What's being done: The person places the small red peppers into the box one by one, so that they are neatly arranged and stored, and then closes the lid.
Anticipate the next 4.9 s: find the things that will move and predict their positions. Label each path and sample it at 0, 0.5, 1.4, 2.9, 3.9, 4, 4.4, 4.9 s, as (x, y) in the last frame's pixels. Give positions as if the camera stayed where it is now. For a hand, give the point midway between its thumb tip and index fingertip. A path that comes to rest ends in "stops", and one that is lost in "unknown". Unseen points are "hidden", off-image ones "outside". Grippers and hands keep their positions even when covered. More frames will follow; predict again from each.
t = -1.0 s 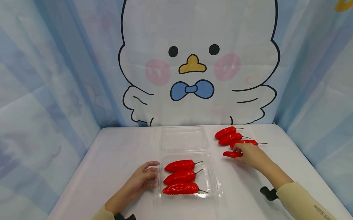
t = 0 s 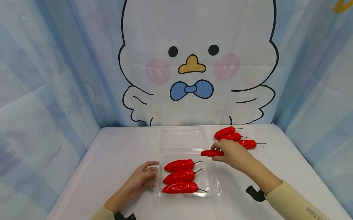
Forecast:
small red pepper: (214, 153) (200, 161) (178, 181) (180, 186) stops
right hand: (213, 156) (198, 164) (177, 183) (183, 170) (211, 155) (215, 155) (230, 151) (238, 148)

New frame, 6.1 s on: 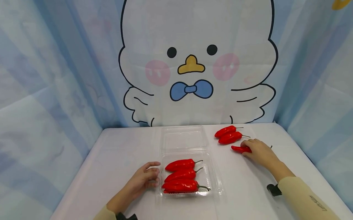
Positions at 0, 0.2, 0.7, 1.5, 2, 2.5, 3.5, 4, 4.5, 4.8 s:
small red pepper: (244, 150) (243, 151) (239, 151) (225, 149) (211, 156) (195, 165) (177, 175) (176, 174) (176, 171) (176, 170)
right hand: (242, 151) (241, 151) (238, 152) (226, 149) (210, 154) (192, 163) (176, 172) (174, 170) (177, 167) (180, 165)

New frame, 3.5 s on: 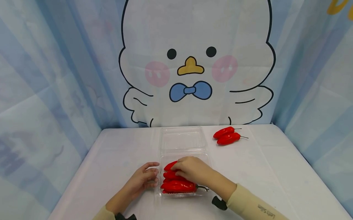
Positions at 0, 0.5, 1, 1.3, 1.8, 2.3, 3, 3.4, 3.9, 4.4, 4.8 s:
small red pepper: (176, 175) (175, 174) (175, 171) (175, 170) (178, 168) stops
right hand: (175, 172) (173, 170) (176, 168) (179, 165) (187, 161) (201, 153) (221, 141) (225, 140) (227, 140) (228, 144) (229, 146)

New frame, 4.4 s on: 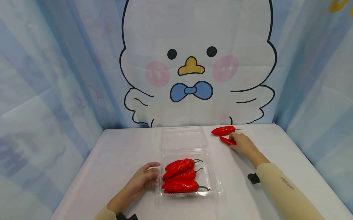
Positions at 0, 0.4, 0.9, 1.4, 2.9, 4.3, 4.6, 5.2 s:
small red pepper: (230, 142) (230, 144) (226, 146) (222, 145) (183, 175) (180, 174) stops
right hand: (230, 144) (230, 146) (227, 145) (223, 144) (189, 172) (182, 164) (186, 160) (207, 145)

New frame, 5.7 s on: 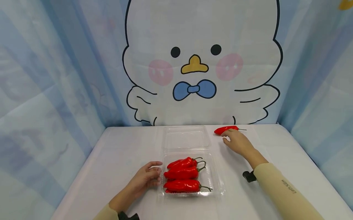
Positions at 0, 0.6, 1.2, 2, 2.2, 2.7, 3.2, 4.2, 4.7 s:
small red pepper: (226, 130) (225, 131) (226, 136) (225, 142) (225, 143) (221, 140) (205, 141) (182, 155) (180, 158)
right hand: (223, 138) (227, 132) (227, 136) (226, 143) (225, 143) (221, 141) (205, 140) (179, 155) (176, 157)

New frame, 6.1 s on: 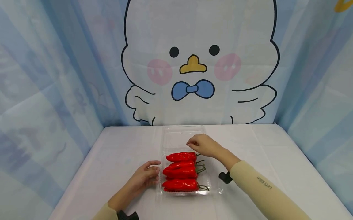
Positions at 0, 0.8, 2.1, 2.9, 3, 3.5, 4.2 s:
clear plastic box with hinged lid: (188, 159) (188, 159) (188, 161) (189, 171) stops
left hand: (161, 164) (162, 153) (163, 148) (161, 154) (161, 155) (159, 168) (161, 186)
right hand: (189, 145) (209, 145) (209, 143) (215, 152) (215, 154) (220, 176) (218, 193)

